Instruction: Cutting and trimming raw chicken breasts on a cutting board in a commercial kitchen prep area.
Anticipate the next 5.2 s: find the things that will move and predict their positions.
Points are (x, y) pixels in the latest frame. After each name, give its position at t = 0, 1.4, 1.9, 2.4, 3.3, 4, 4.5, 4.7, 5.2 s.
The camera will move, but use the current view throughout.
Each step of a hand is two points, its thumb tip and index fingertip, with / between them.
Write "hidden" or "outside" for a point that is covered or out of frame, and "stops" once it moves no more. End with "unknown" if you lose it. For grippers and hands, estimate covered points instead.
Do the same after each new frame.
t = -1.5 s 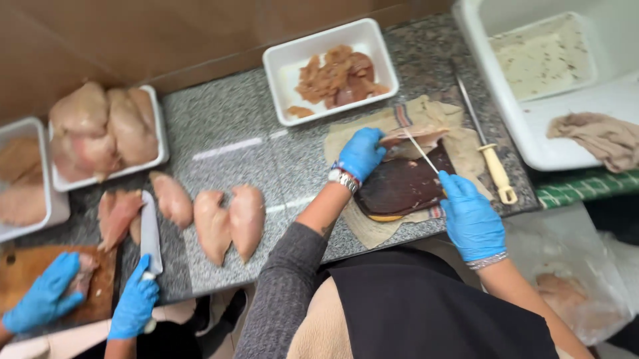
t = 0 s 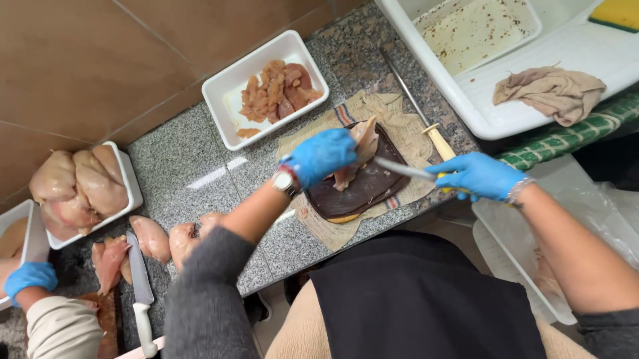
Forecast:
yellow-handled knife: (423, 175) (381, 163) (372, 150) (378, 161) (379, 163) (373, 146) (369, 169) (371, 166) (381, 155)
bony raw chicken breast piece: (357, 152) (342, 156) (341, 165) (343, 166) (349, 172) (346, 176) (324, 176) (318, 163) (311, 150)
left hand: (348, 165)/(348, 158) (362, 142)/(350, 147) (357, 149)/(351, 145) (358, 147)/(350, 147) (360, 150)/(351, 152) (361, 152)/(354, 153) (360, 133)/(354, 131) (355, 111)/(346, 108) (290, 41)/(281, 44)
right hand: (438, 186)/(428, 177) (388, 192)/(386, 164) (381, 177)/(378, 149) (385, 187)/(383, 160) (391, 188)/(384, 163) (390, 172)/(379, 150) (369, 167)/(364, 156) (372, 160)/(361, 156) (389, 157)/(381, 145)

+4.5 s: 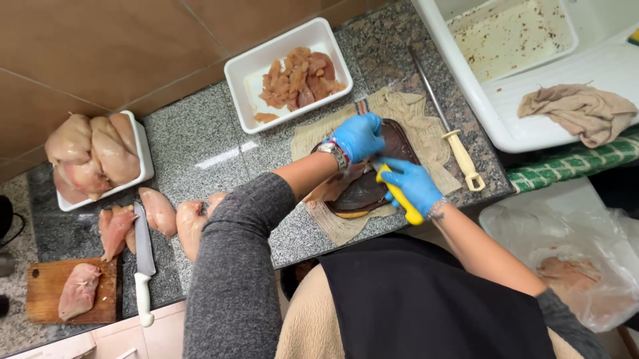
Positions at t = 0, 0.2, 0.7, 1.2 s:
yellow-handled knife: (385, 177) (388, 176) (399, 165) (382, 151)
bony raw chicken breast piece: (339, 179) (336, 165) (330, 152) (330, 152)
left hand: (381, 140)/(375, 137) (379, 117)/(371, 114) (322, 38)/(313, 40) (293, 101)/(297, 97)
right hand: (386, 176)/(382, 164) (390, 170)/(379, 164) (407, 169)/(400, 155) (390, 173)/(385, 148)

